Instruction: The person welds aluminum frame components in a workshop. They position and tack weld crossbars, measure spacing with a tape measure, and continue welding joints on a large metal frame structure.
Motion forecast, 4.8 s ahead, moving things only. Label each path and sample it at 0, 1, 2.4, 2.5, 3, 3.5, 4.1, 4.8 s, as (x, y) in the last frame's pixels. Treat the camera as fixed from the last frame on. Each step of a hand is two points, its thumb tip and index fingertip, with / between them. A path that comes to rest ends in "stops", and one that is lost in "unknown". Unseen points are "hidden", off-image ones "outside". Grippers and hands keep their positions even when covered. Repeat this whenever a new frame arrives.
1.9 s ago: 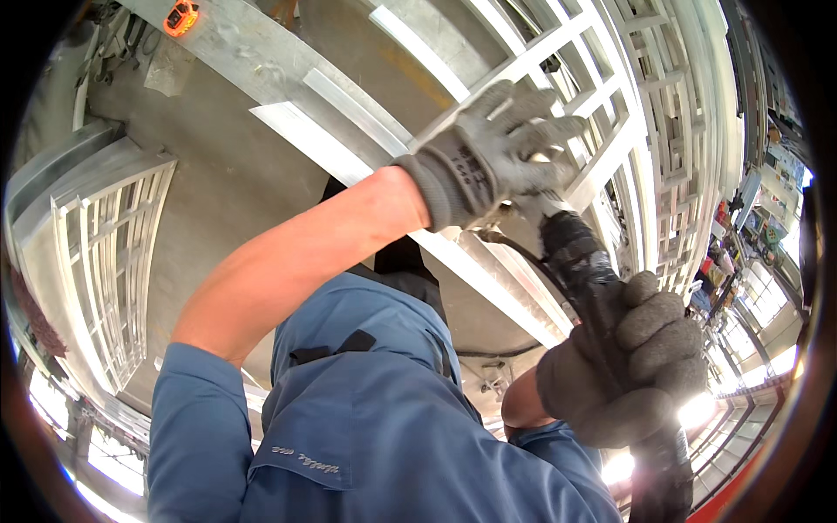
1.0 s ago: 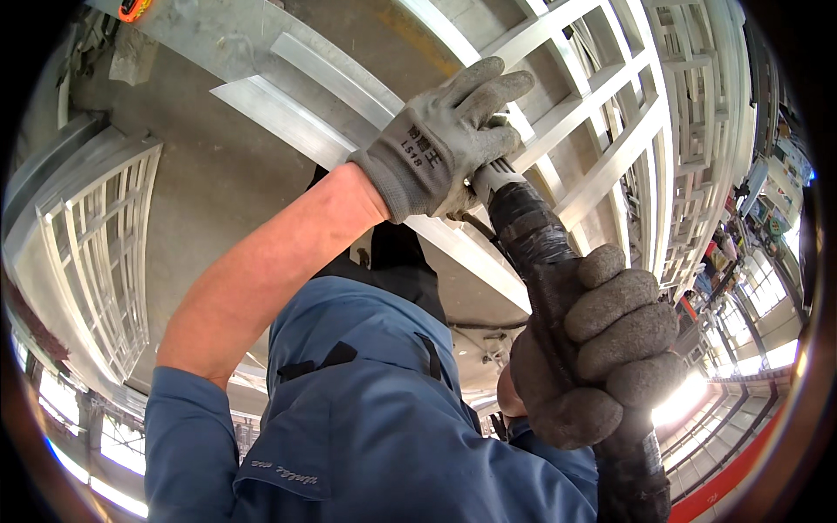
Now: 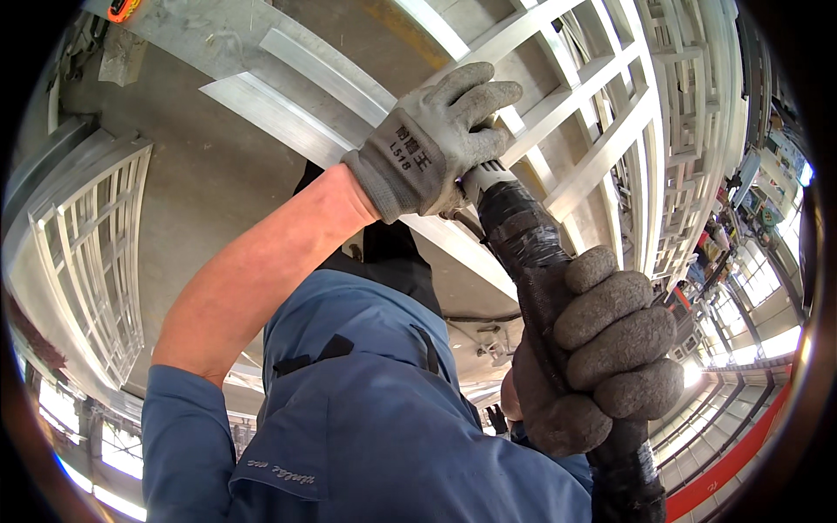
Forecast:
black-wrapped welding torch: (526, 243) (638, 183) (395, 90) (393, 82) (402, 91) (403, 97) (759, 181) (655, 132)
left hand: (472, 169)/(499, 139) (491, 62)/(526, 21) (401, 66)/(414, 41) (401, 69)/(412, 42) (398, 80)/(415, 47) (393, 91)/(421, 47) (567, 103)/(664, 48) (607, 85)/(609, 61)

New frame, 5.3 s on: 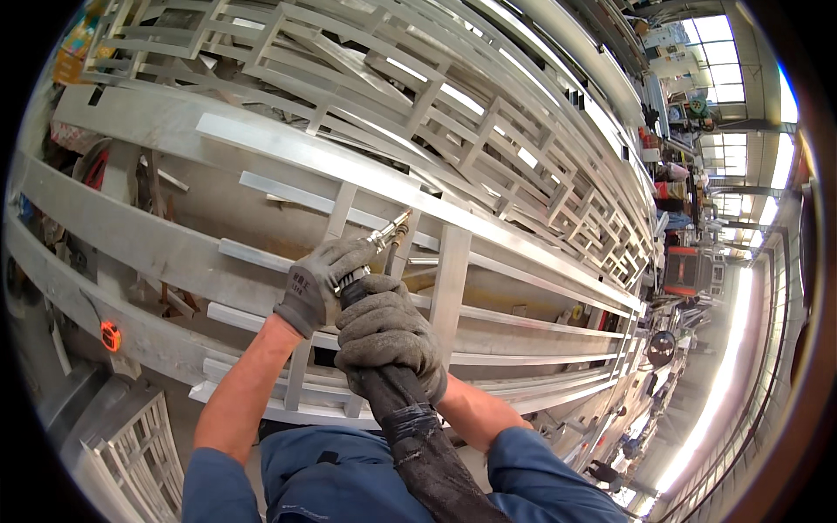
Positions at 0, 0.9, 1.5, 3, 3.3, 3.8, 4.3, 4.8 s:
black-wrapped welding torch: (356, 288) (358, 257) (359, 250) (356, 258) (350, 262) (261, 256) (255, 227) (262, 220)
left hand: (369, 285)/(374, 250) (358, 270)/(366, 242) (368, 269)/(379, 243) (369, 270)/(376, 251) (368, 277)/(377, 255) (298, 269)/(302, 240) (284, 248)/(291, 220) (287, 245)/(296, 221)
right hand: (346, 376)/(344, 358) (348, 311)/(356, 286) (354, 307)/(361, 279) (346, 321)/(349, 293) (340, 327)/(337, 301) (231, 343)/(223, 313) (221, 286)/(220, 254) (229, 271)/(230, 238)

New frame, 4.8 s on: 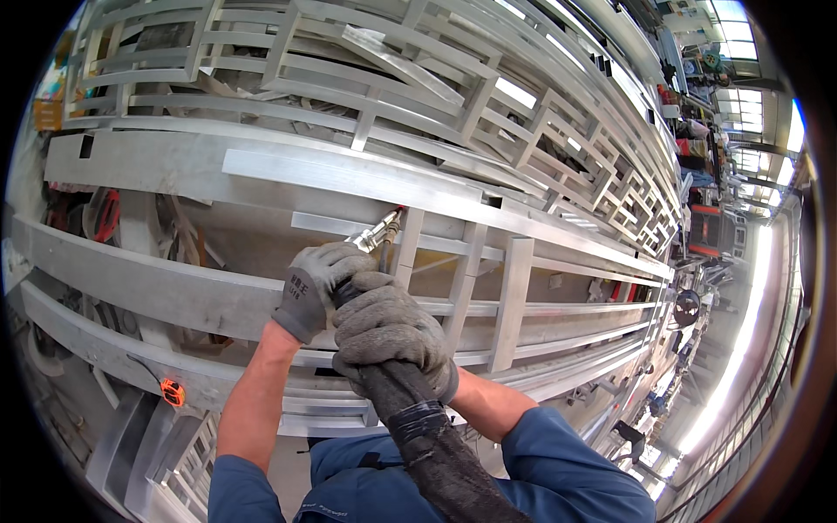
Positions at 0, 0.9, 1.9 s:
black-wrapped welding torch: (347, 292) (342, 294) (349, 325)
left hand: (365, 293)/(371, 267) (367, 295)/(368, 274) (376, 313)/(379, 288)
right hand: (345, 377)/(349, 359) (333, 378)/(333, 358) (350, 419)/(344, 402)

